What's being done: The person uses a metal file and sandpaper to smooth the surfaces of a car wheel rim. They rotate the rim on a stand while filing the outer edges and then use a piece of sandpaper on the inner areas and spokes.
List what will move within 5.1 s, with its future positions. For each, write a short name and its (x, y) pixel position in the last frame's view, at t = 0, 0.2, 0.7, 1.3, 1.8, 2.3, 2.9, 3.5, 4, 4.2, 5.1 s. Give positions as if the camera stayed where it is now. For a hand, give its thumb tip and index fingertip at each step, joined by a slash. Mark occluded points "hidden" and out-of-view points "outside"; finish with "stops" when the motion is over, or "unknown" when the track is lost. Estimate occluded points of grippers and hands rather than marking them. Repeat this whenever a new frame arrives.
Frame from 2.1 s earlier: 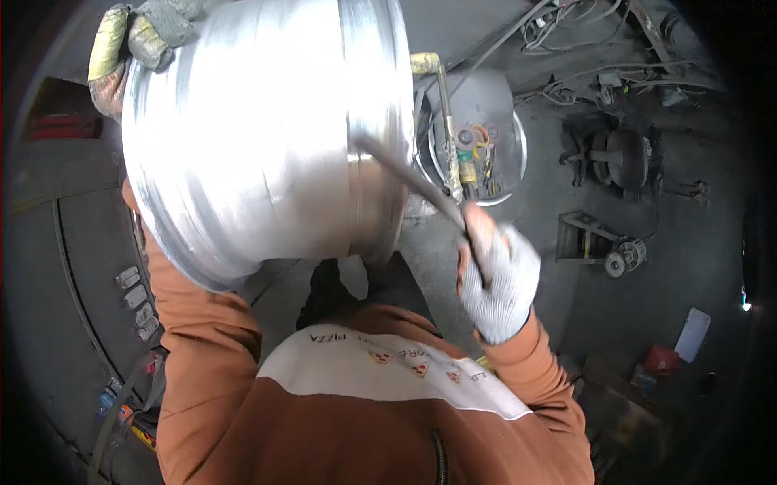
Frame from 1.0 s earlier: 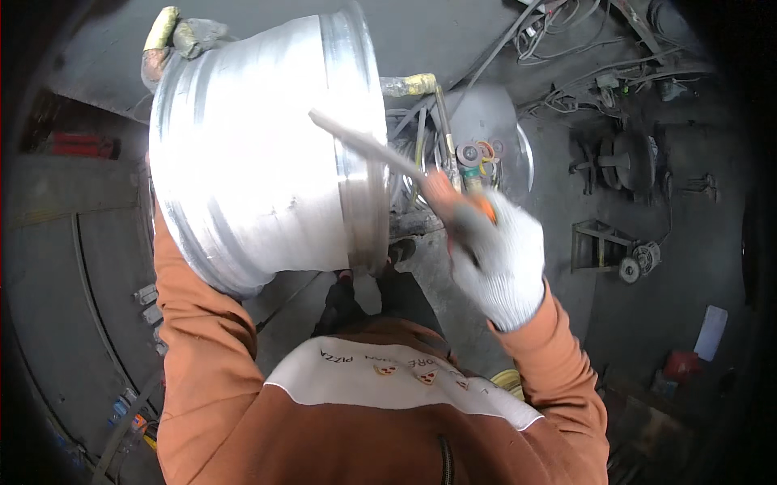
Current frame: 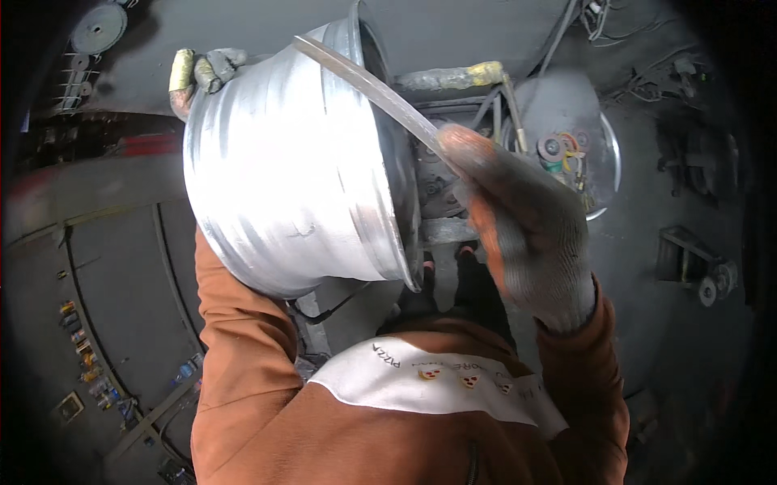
silver alloy wheel rim: (303, 158) (305, 158) (302, 160) (301, 159) (300, 159) (306, 153) (314, 157) (333, 147) (339, 147) (335, 148) (330, 150)
flat metal file with yellow-black handle: (419, 126) (405, 144) (392, 148) (450, 232) (433, 206) (394, 155) (482, 210) (430, 159) (469, 193) (439, 155) (439, 170)
left hand: (179, 67)/(199, 89) (183, 61)/(206, 86) (179, 62)/(200, 84) (182, 64)/(200, 89) (188, 64)/(203, 63) (189, 58)/(208, 73) (191, 60)/(215, 71) (211, 48)/(226, 64) (210, 45)/(224, 65) (211, 47)/(226, 55) (211, 51)/(211, 34)
right hand: (475, 200)/(449, 149) (467, 206)/(446, 156) (465, 208)/(438, 163) (491, 265)/(473, 219) (486, 242)/(461, 204) (479, 229)/(451, 183) (520, 265)/(523, 243) (500, 242)/(464, 178) (502, 240)/(480, 187) (489, 217)/(470, 170) (484, 224)/(464, 175)

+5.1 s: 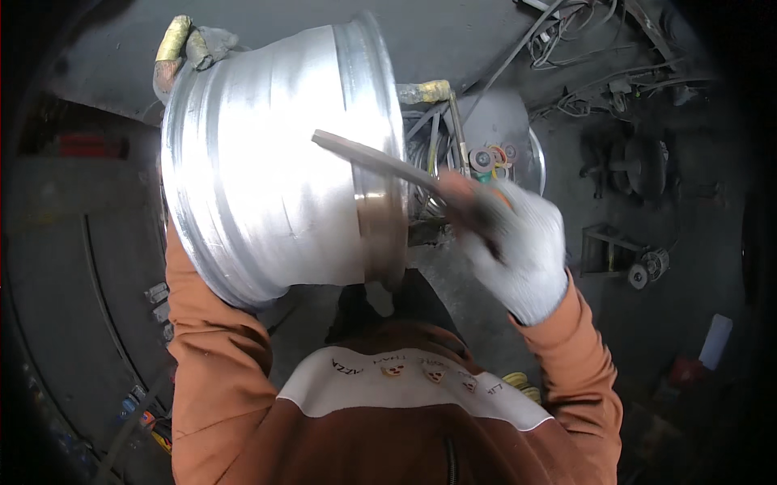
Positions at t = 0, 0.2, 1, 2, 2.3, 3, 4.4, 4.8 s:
silver alloy wheel rim: (284, 158) (279, 163) (281, 163) (280, 176) (285, 176) (273, 177) (271, 179) (281, 167)
flat metal file with yellow-black handle: (418, 177) (429, 192) (412, 183) (380, 175) (388, 174) (440, 192) (432, 209) (472, 143)
left hand: (181, 36)/(185, 18) (187, 36)/(198, 60) (335, 19)/(286, 14) (374, 13)/(379, 14) (382, 29)/(376, 18) (429, 27)/(377, 50) (410, 28)/(360, 46) (393, 5)/(381, 16)
right hand: (456, 224)/(444, 181) (471, 230)/(459, 194) (477, 212)/(454, 185) (462, 206)/(451, 183) (474, 201)/(465, 178) (494, 207)/(477, 180) (481, 227)/(460, 203) (491, 177)/(491, 145)

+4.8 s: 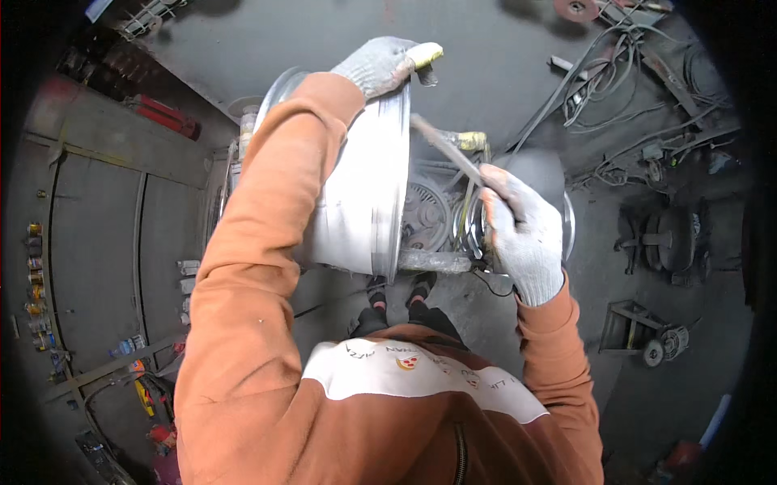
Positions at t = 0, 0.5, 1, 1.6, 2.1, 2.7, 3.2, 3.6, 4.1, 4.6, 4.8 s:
flat metal file with yellow-black handle: (469, 169) (520, 200) (413, 206) (389, 215) (398, 233) (396, 160) (410, 212) (417, 216) (399, 168) (395, 194) (443, 259)
left hand: (429, 62)/(424, 69) (406, 291)/(422, 270) (402, 86)/(409, 70) (457, 71)/(416, 96) (454, 71)/(407, 95) (468, 74)/(424, 98) (467, 76)/(422, 100) (459, 72)/(417, 97) (461, 77)/(422, 99) (454, 73)/(413, 98) (461, 71)/(421, 95)
right hand: (482, 197)/(483, 171) (509, 239)/(527, 203) (416, 227)/(419, 199) (402, 238)/(402, 216) (408, 246)/(409, 224) (408, 210)/(415, 190) (417, 232)/(416, 210) (415, 226)/(416, 199) (419, 210)/(416, 187) (416, 229)/(417, 211) (439, 283)/(447, 268)

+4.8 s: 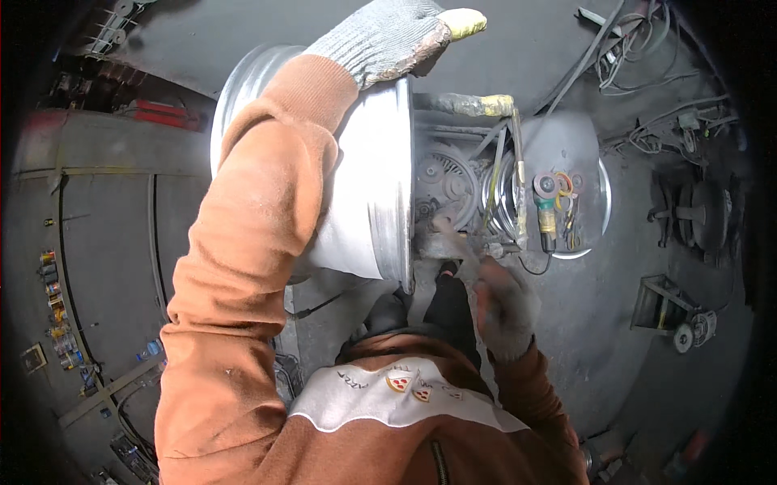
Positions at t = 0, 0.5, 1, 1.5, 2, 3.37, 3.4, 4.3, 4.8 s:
silver alloy wheel rim: (333, 167) (344, 169) (344, 168) (329, 169) (337, 166) (321, 167) (321, 167) (351, 158) (352, 160)
flat metal file with yellow-black handle: (471, 257) (426, 170) (416, 154) (422, 208) (425, 235) (590, 226) (587, 225) (445, 154) (453, 183)
left hand: (481, 22)/(432, 57) (475, 26)/(426, 56) (478, 22)/(428, 51) (469, 25)/(423, 52) (469, 30)/(417, 54) (447, 212)/(417, 197) (440, 263)/(414, 245) (207, 55)/(237, 90) (197, 77)/(229, 100)
right hand: (467, 286)/(476, 268) (449, 213)/(444, 185) (434, 213)/(430, 188) (427, 243)/(425, 225) (416, 252)/(423, 232) (568, 246)/(596, 194) (565, 243)/(591, 193) (443, 187)/(456, 140) (446, 209)/(455, 163)

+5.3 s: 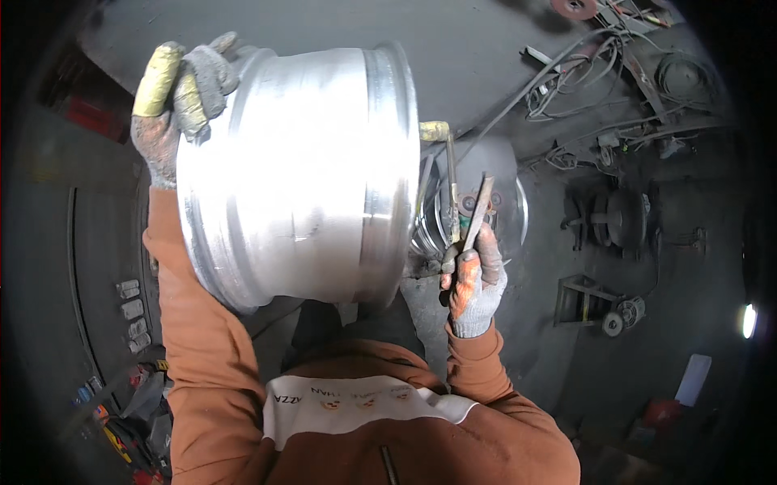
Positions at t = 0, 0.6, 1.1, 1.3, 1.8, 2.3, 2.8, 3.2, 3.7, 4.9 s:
silver alloy wheel rim: (301, 176) (292, 175) (291, 180) (290, 177) (286, 174) (285, 174) (284, 175) (283, 174) (270, 178) (271, 173)
flat metal file with yellow-black handle: (474, 230) (420, 209) (418, 216) (413, 187) (420, 258) (412, 224) (404, 159) (453, 265) (384, 165) (404, 220)
left hand: (153, 71)/(184, 93) (148, 79)/(176, 66) (146, 86)/(179, 64) (146, 80)/(178, 58) (146, 76)/(180, 116) (153, 73)/(191, 101) (150, 73)/(183, 114) (149, 71)/(181, 122) (148, 69)/(179, 115) (150, 68)/(177, 126)
right hand: (462, 263)/(468, 224) (413, 231)/(415, 194) (410, 228)/(412, 194) (414, 230)/(419, 188) (423, 279)/(424, 252) (402, 236)/(404, 205) (403, 214)/(409, 172) (450, 288)/(450, 267) (425, 249)/(415, 213) (430, 259)/(419, 219)

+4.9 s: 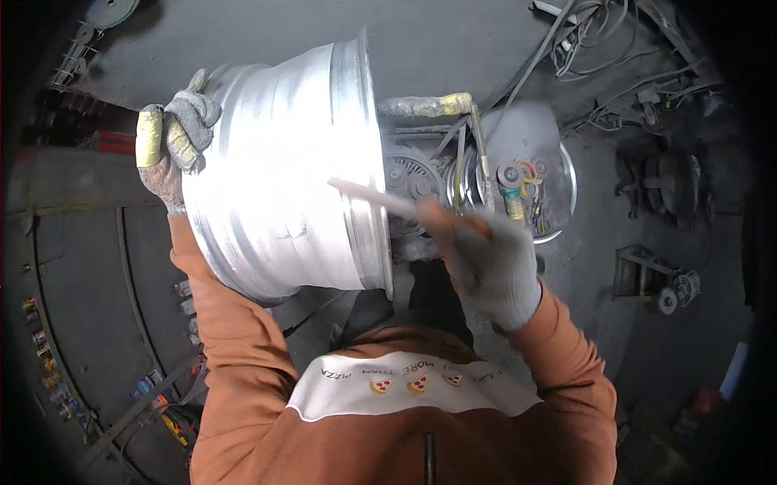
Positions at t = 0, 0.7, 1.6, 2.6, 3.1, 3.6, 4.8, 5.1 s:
silver alloy wheel rim: (289, 172) (296, 171) (296, 169) (307, 165) (295, 168) (291, 172) (290, 172) (288, 179)
flat metal file with yellow-black handle: (406, 207) (343, 77) (406, 242) (394, 184) (382, 148) (414, 221) (417, 227) (387, 216)
left hand: (148, 114)/(187, 153) (148, 123)/(186, 143) (145, 119)/(186, 157) (157, 108)/(194, 143) (158, 110)/(198, 142) (157, 114)/(193, 143) (225, 71)/(198, 83) (212, 80)/(184, 99)
right hand: (442, 245)/(415, 206) (399, 116)/(365, 82) (420, 263)/(410, 242) (402, 212)/(403, 183) (410, 203)/(406, 179) (469, 259)/(430, 221) (421, 202)/(405, 210) (389, 191)/(370, 202)

